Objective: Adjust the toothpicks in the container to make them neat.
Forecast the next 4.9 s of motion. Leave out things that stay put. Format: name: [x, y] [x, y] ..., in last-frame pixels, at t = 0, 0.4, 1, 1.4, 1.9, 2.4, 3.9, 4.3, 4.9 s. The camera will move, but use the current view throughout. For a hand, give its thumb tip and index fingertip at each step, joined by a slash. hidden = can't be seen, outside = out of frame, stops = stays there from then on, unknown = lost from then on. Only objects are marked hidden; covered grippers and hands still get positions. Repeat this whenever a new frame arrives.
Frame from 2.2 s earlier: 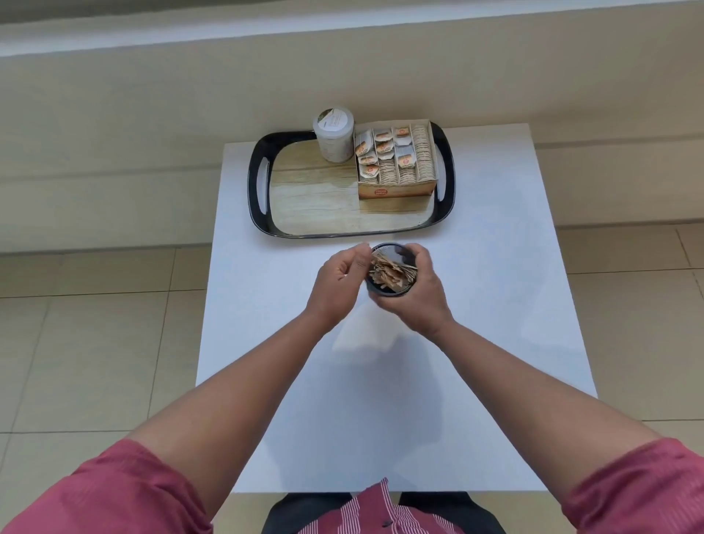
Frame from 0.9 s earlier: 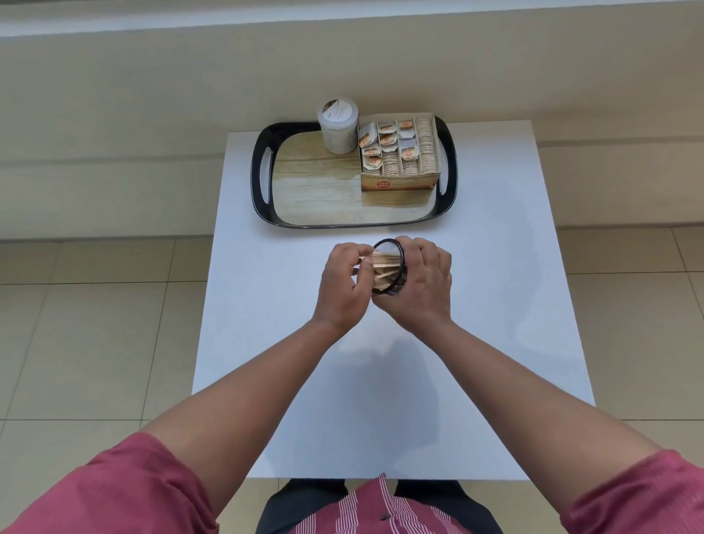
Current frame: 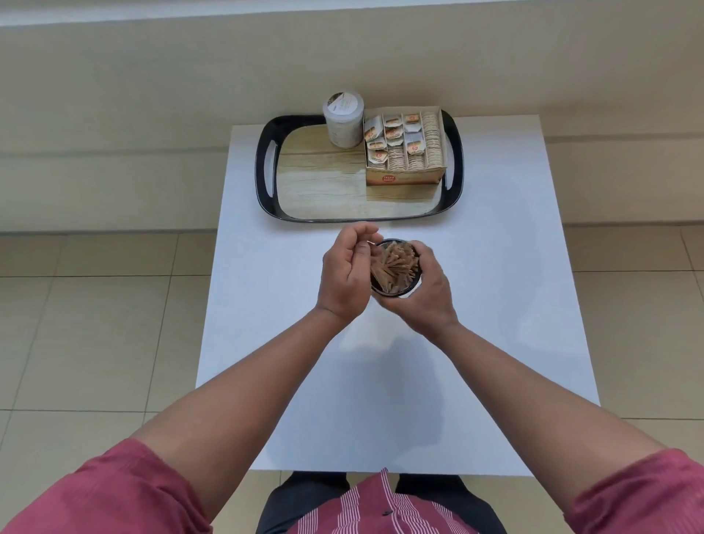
black round toothpick container: [395, 269] [391, 274] [399, 276] [401, 279] [396, 285] [396, 285] [397, 290] stops
bunch of wooden toothpicks: [394, 265] [390, 270] [400, 282] [392, 277] [392, 285] [392, 290] [397, 297] hidden hidden
left hand: [362, 245]/[376, 233] [358, 272]/[375, 248] [407, 294]/[406, 266] [378, 278]/[387, 262] [402, 295]/[392, 281] [378, 292]/[389, 274] [377, 297]/[392, 287] [367, 304]/[394, 306] [378, 303]/[388, 312]
right hand: [370, 292]/[398, 247] [372, 294]/[399, 250] [378, 298]/[393, 261] [392, 302]/[405, 257] [388, 307]/[397, 262] [386, 311]/[396, 263] [386, 310]/[395, 265] [388, 317]/[397, 267] [382, 317]/[394, 271]

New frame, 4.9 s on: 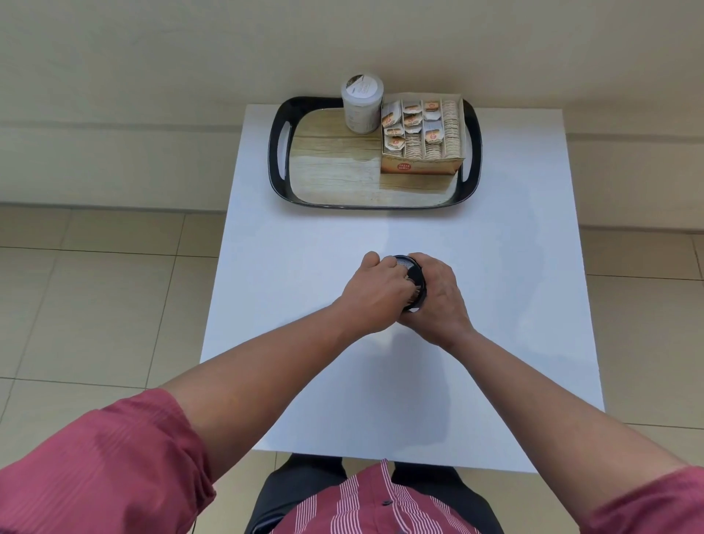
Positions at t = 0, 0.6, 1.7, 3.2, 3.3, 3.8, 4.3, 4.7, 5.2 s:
bunch of wooden toothpicks: hidden hidden [404, 286] [415, 283] [417, 282] [419, 282] [419, 277] [415, 281] [424, 284]
left hand: [389, 292]/[399, 301] [392, 292]/[400, 302] [417, 301]/[398, 270] [410, 292]/[416, 277] [409, 288]/[408, 280] [402, 280]/[411, 277] [407, 291]/[416, 285] [412, 291]/[411, 250] [434, 316]/[424, 254]
right hand: [392, 306]/[407, 261] [392, 307]/[406, 277] [400, 305]/[425, 261] [383, 306]/[406, 261] [386, 305]/[411, 260] [386, 303]/[415, 261] [387, 297]/[413, 255] stops

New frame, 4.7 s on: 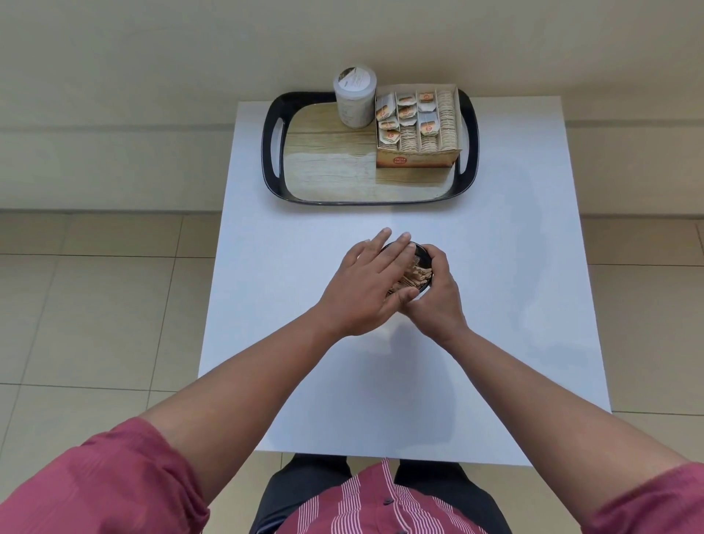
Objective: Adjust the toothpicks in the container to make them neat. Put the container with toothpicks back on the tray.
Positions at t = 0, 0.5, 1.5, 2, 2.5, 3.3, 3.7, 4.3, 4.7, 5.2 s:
black round toothpick container: [417, 271] [415, 279] [408, 276] [408, 277] [404, 275] [402, 273] [390, 256] [359, 164] [342, 138] [346, 139]
bunch of wooden toothpicks: [414, 276] [422, 280] [408, 276] [408, 275] [399, 270] [402, 269] [390, 253] [359, 159] [342, 132] [346, 132]
left hand: [410, 287]/[409, 246] [434, 312]/[422, 249] [382, 259]/[367, 226] [403, 273]/[382, 233] [420, 286]/[386, 237] [393, 318]/[391, 248] [395, 290]/[386, 242] [365, 197]/[350, 155] [344, 164]/[333, 133] [342, 170]/[336, 134]
right hand: [386, 294]/[413, 249] [389, 296]/[410, 251] [385, 299]/[416, 258] [386, 301]/[415, 257] [385, 302]/[409, 258] [385, 299]/[412, 252] [391, 290]/[401, 238] [361, 198]/[377, 161] [346, 164]/[359, 135] [350, 163]/[356, 138]

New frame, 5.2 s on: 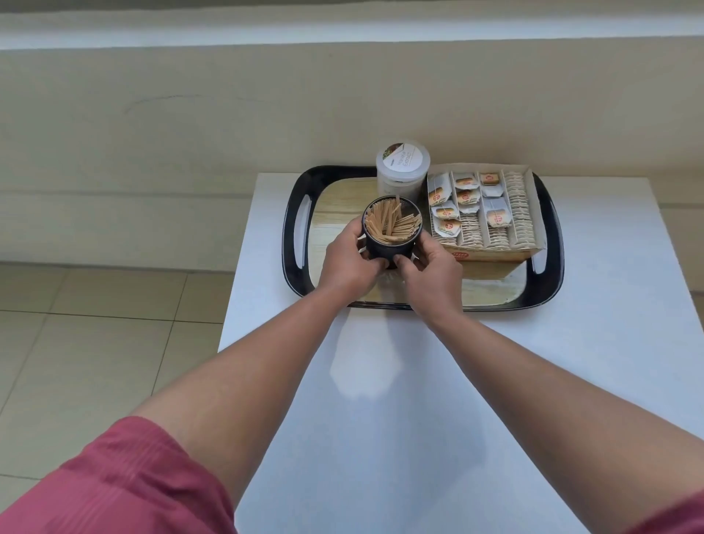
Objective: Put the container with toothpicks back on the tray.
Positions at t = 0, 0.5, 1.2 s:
right hand: [397, 259]/[404, 228] [406, 258]/[407, 244] [413, 264]/[410, 245]

